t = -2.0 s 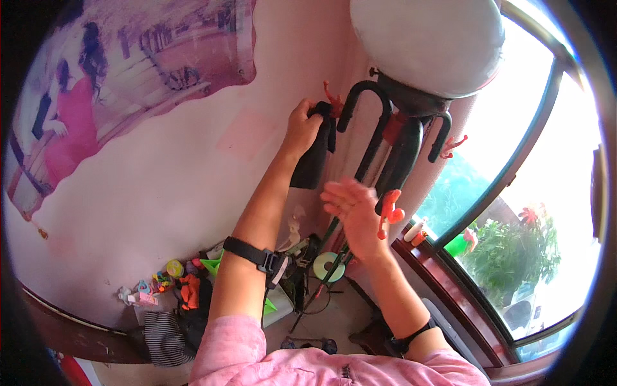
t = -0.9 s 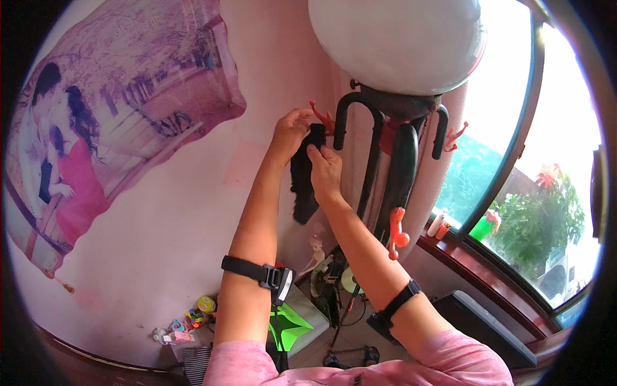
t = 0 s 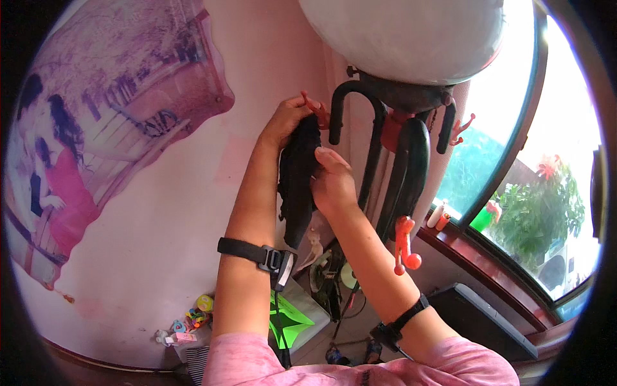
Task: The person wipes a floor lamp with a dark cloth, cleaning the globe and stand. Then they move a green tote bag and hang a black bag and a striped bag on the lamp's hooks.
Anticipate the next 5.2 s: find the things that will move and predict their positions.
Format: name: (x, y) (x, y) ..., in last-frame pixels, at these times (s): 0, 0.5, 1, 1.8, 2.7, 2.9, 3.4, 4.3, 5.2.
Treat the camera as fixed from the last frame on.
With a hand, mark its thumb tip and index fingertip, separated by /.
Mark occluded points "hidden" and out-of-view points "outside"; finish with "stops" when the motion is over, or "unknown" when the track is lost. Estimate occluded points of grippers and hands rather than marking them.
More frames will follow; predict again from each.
dark navy cloth: (298, 179) (320, 175) (304, 180) (308, 185) (306, 218) (297, 204) (303, 174) (302, 179) (305, 180)
left hand: (315, 105)/(318, 110) (316, 114)/(322, 114) (313, 138)/(321, 134) (310, 131)/(317, 135) (296, 164)/(299, 161) (297, 130)/(298, 130) (312, 108)/(318, 105) (312, 109)/(318, 113) (310, 122)/(314, 130)
right hand: (320, 148)/(314, 147) (348, 158)/(333, 148) (321, 141)/(315, 139) (326, 154)/(319, 150) (317, 185)/(315, 190) (310, 162)/(302, 166) (326, 138)/(312, 137) (311, 160)/(307, 161) (318, 139)/(310, 140)

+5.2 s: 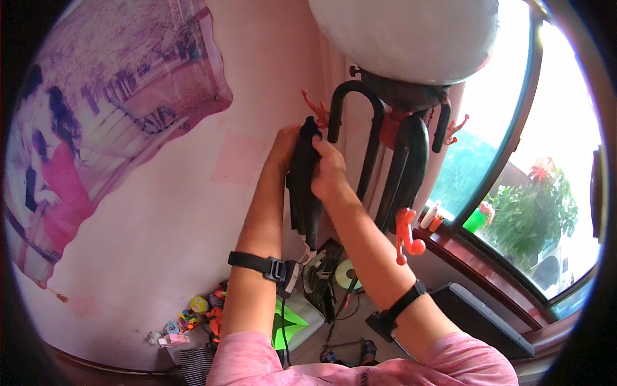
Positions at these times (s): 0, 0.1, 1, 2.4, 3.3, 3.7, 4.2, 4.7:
dark navy cloth: (303, 179) (302, 178) (322, 231) hidden (332, 259) (420, 205) (360, 241) (373, 244)
floor lamp with globe and hooks: (393, 169) (393, 169) (393, 169) (379, 188) (366, 204) (366, 204) (352, 189) (356, 186)
left hand: (309, 122)/(312, 130) (310, 113)/(314, 120) (324, 244)/(309, 222) (344, 254)/(349, 242) (330, 258)/(318, 242) (362, 251)/(350, 224) (365, 243)/(366, 229) (372, 244)/(371, 231)
right hand: (316, 138)/(308, 140) (314, 154)/(306, 156) (329, 244)/(333, 225) (390, 182)/(389, 175) (402, 221)/(408, 205) (415, 228)/(423, 193) (382, 250)/(381, 227) (383, 246)/(374, 224)

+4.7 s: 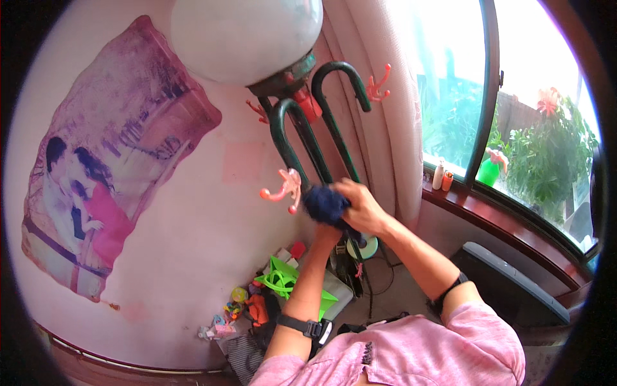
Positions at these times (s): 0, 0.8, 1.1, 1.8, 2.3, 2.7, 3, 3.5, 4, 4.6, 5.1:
dark navy cloth: (327, 206) (368, 215) (326, 129) (371, 226) (357, 193) (337, 150) (367, 208) (398, 145) (389, 140) (411, 158) (374, 198)
floor lamp with globe and hooks: (318, 159) (319, 178) (320, 183) (317, 177) (310, 176) (308, 171) (314, 172) (320, 171) (331, 155) (338, 159) (346, 177)
left hand: (347, 209)/(344, 197) (339, 209)/(337, 199) (341, 206)/(338, 203) (337, 194)/(335, 205) (337, 197)/(335, 207) (340, 198)/(339, 206) (340, 197)/(340, 206) (342, 195)/(340, 203) (349, 194)/(347, 196) (349, 187)/(347, 190) (357, 199)/(351, 190)
right hand: (337, 206)/(324, 188) (370, 218)/(375, 212) (337, 152)/(339, 112) (366, 229)/(370, 218) (355, 201)/(356, 181) (331, 165)/(330, 137) (365, 212)/(367, 202) (402, 132)/(391, 129) (394, 133)/(387, 124) (419, 146)/(406, 131) (363, 188)/(358, 174)

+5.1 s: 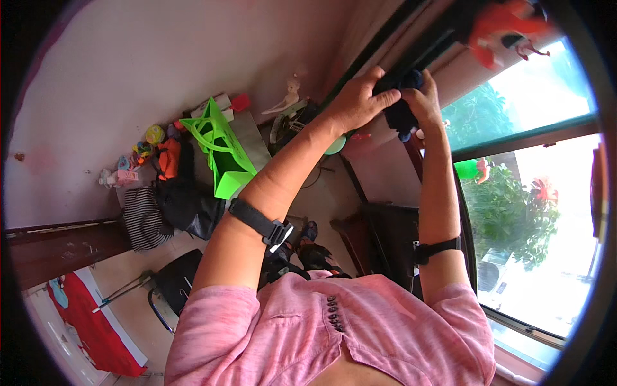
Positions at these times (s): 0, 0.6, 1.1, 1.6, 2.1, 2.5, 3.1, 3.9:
dark navy cloth: (402, 108) (401, 103) (413, 104) (443, 103) (433, 87) (364, 196) (257, 256) (268, 265)
floor lamp with globe and hooks: (395, 63) (392, 107) (378, 117) (379, 113) (369, 103) (330, 97) stops
left hand: (396, 96)/(387, 80) (355, 137)/(350, 123) (360, 135)/(353, 122) (369, 129)/(356, 124) (359, 130)/(347, 120) (276, 219)/(273, 208) (262, 254)/(260, 243) (265, 265)/(265, 258)
right hand: (400, 89)/(402, 71) (409, 93)/(412, 71) (423, 97)/(426, 81) (451, 92)/(454, 78) (443, 117)/(447, 105) (367, 195)/(371, 185) (262, 268)/(257, 246) (326, 242)/(326, 239)

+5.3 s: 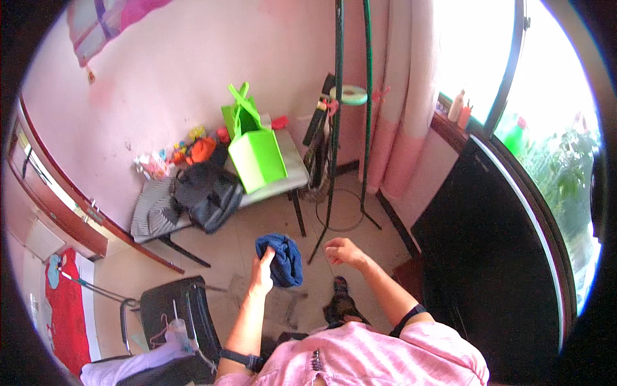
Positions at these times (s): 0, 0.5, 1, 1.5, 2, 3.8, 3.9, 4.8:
dark navy cloth: (281, 259) (329, 204) (342, 198) (350, 192) (348, 181) hidden hidden (356, 157)
floor lamp with globe and hooks: (350, 72) (350, 72) (352, 63) (364, 65) (352, 57) (333, 5) (331, 3) (336, 21)
pink curtain: (403, 96) (403, 96) (403, 96) (403, 96) (403, 96) (403, 96) (403, 96) (441, 52)
left hand: (268, 247)/(275, 243) (326, 194)/(327, 184) (343, 182)/(322, 176) (346, 174)/(337, 179) (343, 165)/(333, 169) (350, 134)/(345, 135) (350, 133)/(344, 134) (350, 147)/(339, 146)
right hand: (326, 249)/(325, 247) (360, 162)/(357, 163) (369, 135)/(377, 128) (373, 116)/(371, 117) (368, 109)/(367, 111) (338, 97)/(337, 95) (340, 97)/(338, 95) (406, 115)/(408, 113)

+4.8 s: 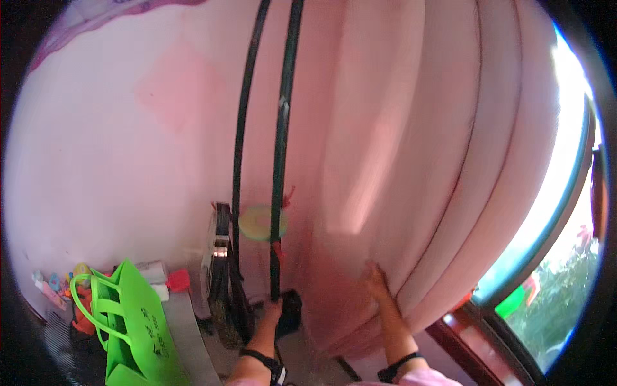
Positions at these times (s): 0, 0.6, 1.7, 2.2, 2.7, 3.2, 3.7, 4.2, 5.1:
dark navy cloth: (288, 313) (302, 328) hidden (321, 307) (298, 314) (291, 328) (286, 340) outside outside
floor lamp with globe and hooks: (272, 121) (273, 155) stops
pink curtain: (434, 174) (460, 160) (464, 22) (387, 84) (373, 117) (343, 180) (325, 225) (292, 260) (292, 260)
left hand: (280, 300)/(266, 295) (316, 313)/(299, 297) (348, 295)/(353, 273) (334, 283)/(325, 256) (300, 285)/(294, 269) (293, 298)/(290, 288) (283, 310)/(288, 305) unknown
right hand: (366, 273)/(368, 265) (477, 220)/(513, 224) (360, 228)/(381, 206) (376, 140)/(376, 127) (350, 160)/(371, 142) (365, 175)/(378, 166) (404, 222)/(410, 206) (172, 326)/(165, 316) (156, 326)/(161, 302)

